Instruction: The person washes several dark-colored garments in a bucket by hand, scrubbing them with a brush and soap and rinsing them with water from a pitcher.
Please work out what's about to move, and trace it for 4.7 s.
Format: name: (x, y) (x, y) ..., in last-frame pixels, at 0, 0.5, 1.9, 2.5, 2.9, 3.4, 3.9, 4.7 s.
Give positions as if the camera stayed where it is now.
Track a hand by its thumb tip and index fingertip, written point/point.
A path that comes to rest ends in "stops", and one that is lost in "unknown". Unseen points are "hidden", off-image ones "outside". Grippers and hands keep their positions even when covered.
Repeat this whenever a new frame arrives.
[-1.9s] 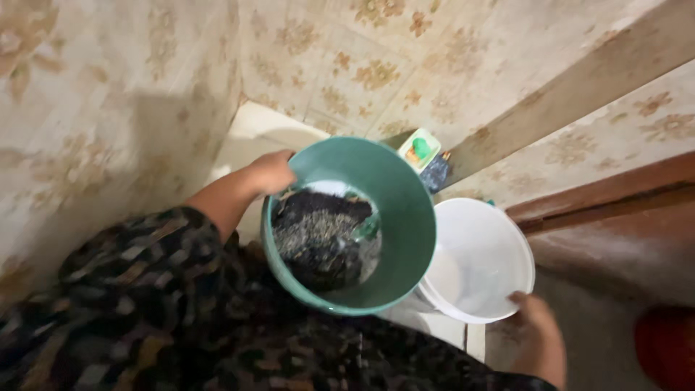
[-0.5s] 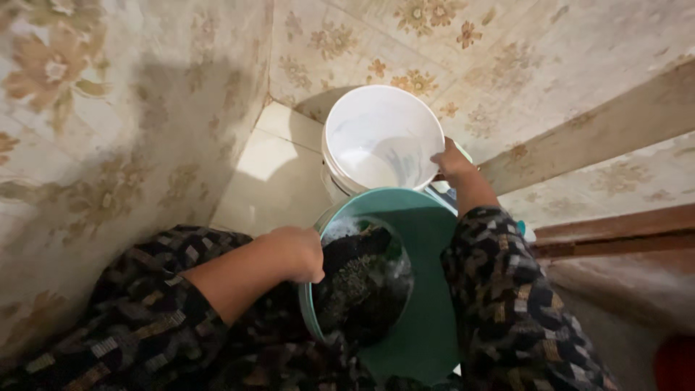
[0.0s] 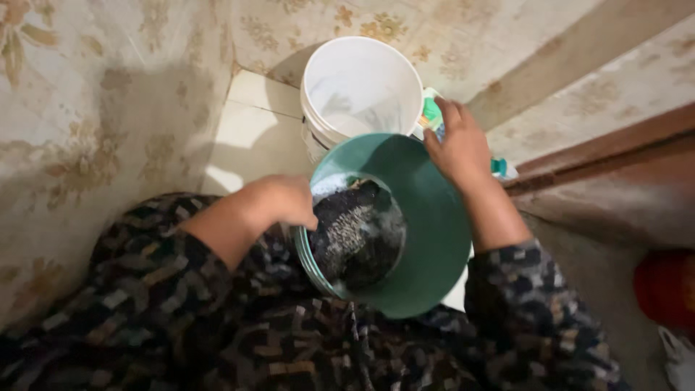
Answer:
green plastic bucket: (388, 225) (390, 279) (432, 243) stops
dark knitted garment with tan trim: (352, 234) (352, 234) (353, 245) (452, 225) (394, 237) (450, 222) (417, 234) (531, 199)
left hand: (311, 226)/(297, 213) (327, 180)/(332, 163) (384, 186)/(382, 166) (403, 219)/(404, 177) (401, 225)/(394, 212) (418, 249)/(441, 177) (398, 196)/(395, 193) (413, 156)/(424, 155)
right hand: (428, 138)/(447, 105) (449, 231)/(464, 221) (353, 252)/(351, 242) (489, 225)/(477, 196) (372, 269)/(393, 238) (470, 224)/(471, 196) (420, 261)/(430, 209) (628, 212)/(634, 173)

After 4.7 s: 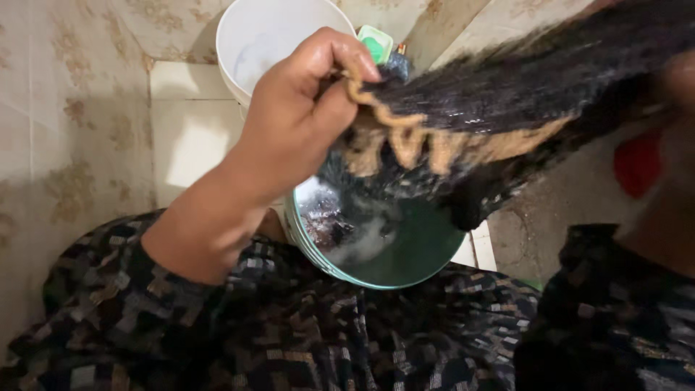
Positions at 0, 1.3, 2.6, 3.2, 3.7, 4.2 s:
dark knitted garment with tan trim: (489, 125) (357, 193) (361, 185) (358, 189) (423, 132) (455, 104)
left hand: (355, 97)/(366, 92) (362, 140)/(368, 115) (353, 146)/(356, 131) (356, 162)/(354, 132) (378, 212)/(367, 105) (369, 149)/(360, 113)
right hand: (617, 93)/(620, 41) (373, 162)/(365, 144) (332, 217)/(323, 204) (358, 177)/(345, 169) (500, 105)/(488, 63) (605, 72)/outside

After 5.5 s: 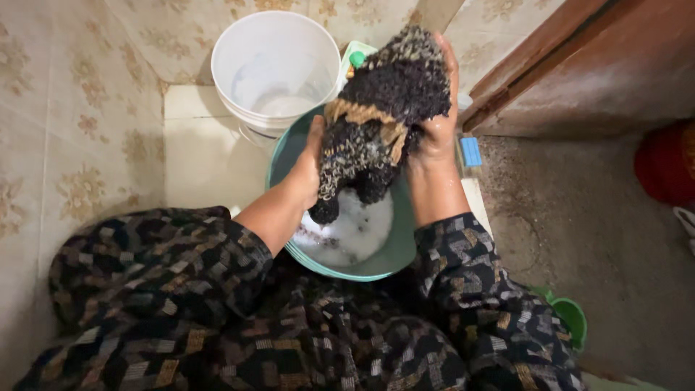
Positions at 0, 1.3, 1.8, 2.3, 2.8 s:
dark knitted garment with tan trim: (378, 122) (354, 153) (362, 187) (368, 194) (323, 70)
left hand: (317, 122)/(349, 120) (351, 138)/(334, 100) (398, 219)/(408, 195) (388, 254)/(402, 240) outside
right hand: (413, 115)/(434, 40) (391, 114)/(372, 118) (343, 146)/(332, 153) (348, 170)/(348, 160) (400, 90)/(365, 99)

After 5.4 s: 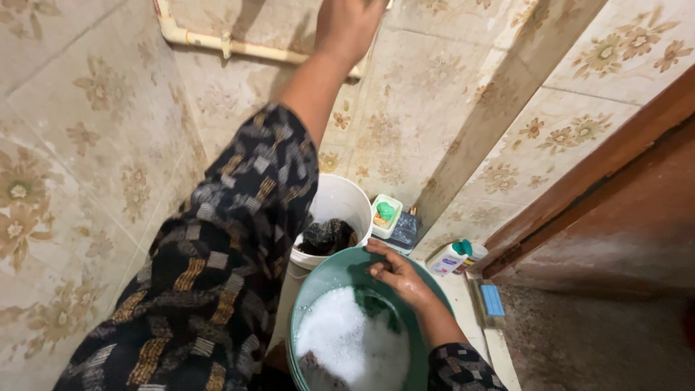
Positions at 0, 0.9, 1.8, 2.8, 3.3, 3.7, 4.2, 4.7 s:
white plastic bucket: (335, 219) (325, 222) (305, 235) stops
left hand: outside (354, 178)/(354, 184) (286, 276)/(288, 275) (333, 131)/(325, 98) unknown
right hand: (377, 275)/(368, 252) (374, 279)/(367, 260) (376, 282)/(369, 262) (396, 282)/(403, 266) (395, 284)/(403, 267) (395, 280)/(404, 264) (388, 268)/(398, 248) (370, 330)/(372, 300)

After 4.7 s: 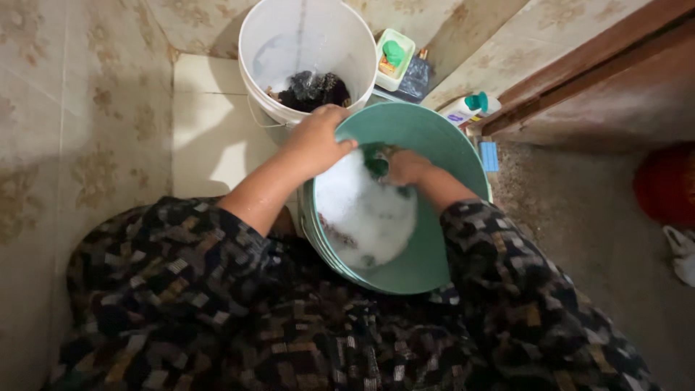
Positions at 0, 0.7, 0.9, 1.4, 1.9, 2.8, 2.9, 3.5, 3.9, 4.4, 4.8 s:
green and multicolored knitted garment: (379, 163) (387, 201) (361, 200) (452, 157) (379, 169) (443, 150) (463, 132) (385, 186) (406, 183) (453, 155) (386, 186)
left hand: (353, 144)/(346, 116) (356, 140)/(348, 105) (357, 142)/(351, 110) (368, 152)/(389, 114) (378, 151)/(369, 130) (409, 235)/(408, 119) (412, 203)/(407, 112) (386, 171)/(393, 167) (394, 188)/(402, 154) (391, 136)/(395, 130) (400, 144)/(387, 141)
right hand: (381, 181)/(382, 151) (339, 231)/(335, 213) (352, 196)/(348, 180) (514, 137)/(507, 115) (425, 160)/(429, 136) (490, 120)/(482, 96) (531, 83)/(525, 68) (394, 201)/(416, 156) (442, 172)/(429, 157) (596, 121)/(571, 110) (407, 175)/(402, 157)

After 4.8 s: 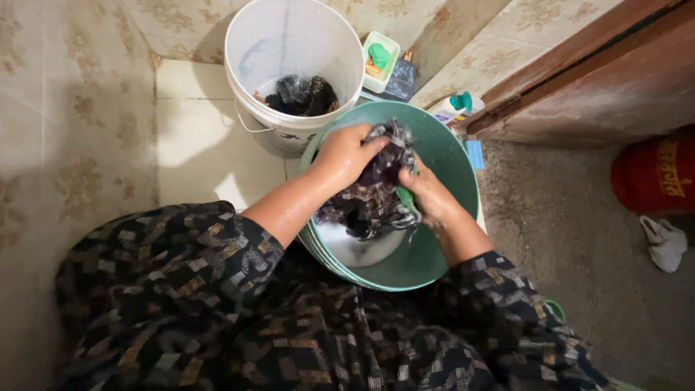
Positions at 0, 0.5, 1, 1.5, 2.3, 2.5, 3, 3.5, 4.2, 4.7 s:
green and multicolored knitted garment: (375, 187) (400, 155) (377, 170) (361, 180) (439, 136) (356, 186) (366, 178) (381, 167) (442, 120) (382, 176)
left hand: (386, 141)/(372, 139) (376, 104)/(371, 79) (361, 121)/(361, 100) (365, 112)/(360, 98) (349, 95)/(348, 96) (355, 103)/(349, 94) (371, 108)/(359, 85) (390, 172)/(368, 88) (384, 183)/(354, 102) (369, 162)/(360, 114)
right hand: (395, 173)/(389, 154) (442, 150)/(446, 118) (320, 204)/(321, 201) (381, 158)/(375, 138) (492, 116)/(493, 72) (369, 175)/(366, 155) (324, 201)/(323, 188) (409, 156)/(400, 130) (504, 127)/(512, 64) (411, 217)/(412, 166)

